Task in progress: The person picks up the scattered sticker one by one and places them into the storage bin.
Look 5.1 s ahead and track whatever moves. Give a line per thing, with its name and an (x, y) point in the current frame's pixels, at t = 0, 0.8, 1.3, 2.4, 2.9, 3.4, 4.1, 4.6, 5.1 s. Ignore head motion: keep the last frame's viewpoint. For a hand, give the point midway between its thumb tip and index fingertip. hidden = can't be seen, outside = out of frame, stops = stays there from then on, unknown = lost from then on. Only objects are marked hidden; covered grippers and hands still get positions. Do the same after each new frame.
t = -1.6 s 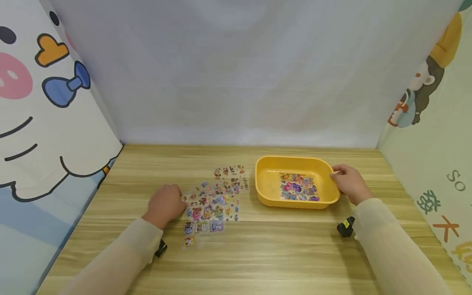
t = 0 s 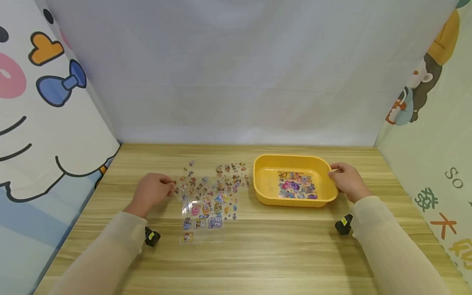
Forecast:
clear sticker sheet with small orange and purple figures: (194, 182) (193, 174) (209, 181) (263, 182) (281, 176) (284, 175) (284, 178) (285, 184) (285, 184)
left hand: (175, 184) (174, 176) (191, 184) (242, 187) (263, 182) (266, 178) (266, 186) (254, 179) (246, 187)

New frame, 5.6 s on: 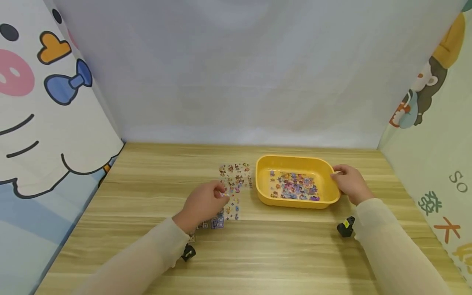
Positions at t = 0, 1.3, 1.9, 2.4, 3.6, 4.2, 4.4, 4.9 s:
clear sticker sheet with square purple and pink stickers: (209, 225) (209, 225) (209, 225) (206, 224) (204, 218) (212, 210) (214, 209) (218, 205)
left hand: (225, 194) (194, 203) (195, 209) (193, 210) (194, 208) (196, 205) (197, 205) (203, 201)

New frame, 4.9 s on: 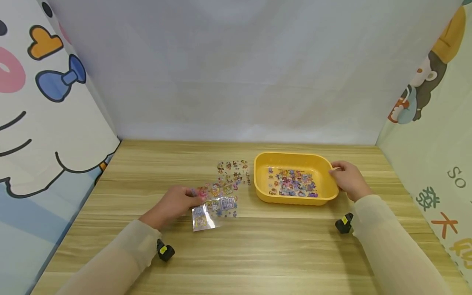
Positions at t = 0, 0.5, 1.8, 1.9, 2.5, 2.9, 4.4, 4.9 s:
clear sticker sheet with square purple and pink stickers: (214, 206) (228, 196) (273, 173) (276, 172) (291, 174) (293, 176) (295, 184) (295, 184)
left hand: (201, 199) (214, 190) (254, 167) (257, 166) (275, 169) (277, 172) (237, 156) (226, 159)

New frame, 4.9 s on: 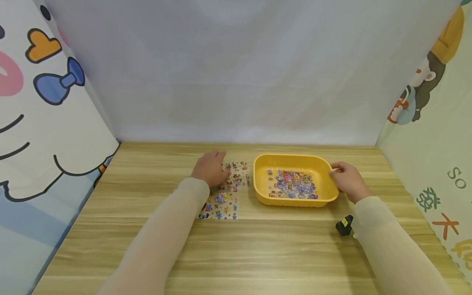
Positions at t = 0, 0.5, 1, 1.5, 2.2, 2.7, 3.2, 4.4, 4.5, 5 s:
clear sticker sheet with brown and red figures: (236, 175) (236, 175) (234, 172) (233, 170) (231, 163) (229, 160) (229, 156) (269, 150) (272, 152) (283, 162)
left hand: (226, 160) (222, 166) (217, 164) (216, 168) (217, 166) (217, 165) (219, 162) (255, 161) (257, 162) (269, 171)

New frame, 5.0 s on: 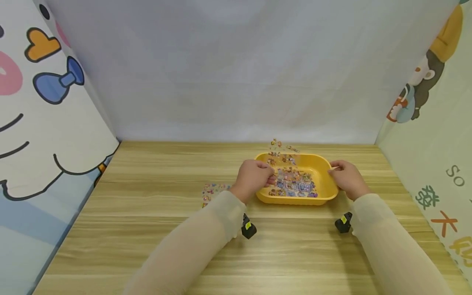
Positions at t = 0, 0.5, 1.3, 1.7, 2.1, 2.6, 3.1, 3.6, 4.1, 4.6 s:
clear sticker sheet with brown and red figures: (282, 161) (289, 168) (294, 182) stops
left hand: (269, 170) (272, 177) (259, 175) (246, 171) (230, 180) (209, 184) (209, 188) stops

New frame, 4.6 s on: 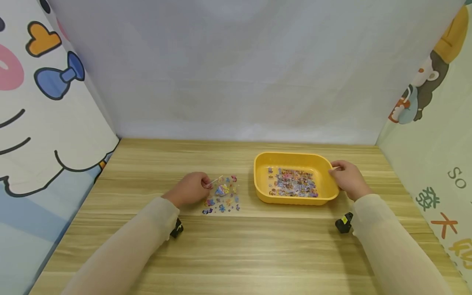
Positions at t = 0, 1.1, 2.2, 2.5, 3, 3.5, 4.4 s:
clear sticker sheet with blue cartoon figures: (222, 194) (225, 182) (254, 154) (268, 153) (290, 158) (294, 163) (293, 173)
left hand: (208, 188) (210, 180) (236, 157) (248, 153) (267, 157) (274, 158) (262, 159)
right hand: (321, 166) (321, 166) (321, 167) (321, 167) (321, 167) (317, 158) (318, 157)

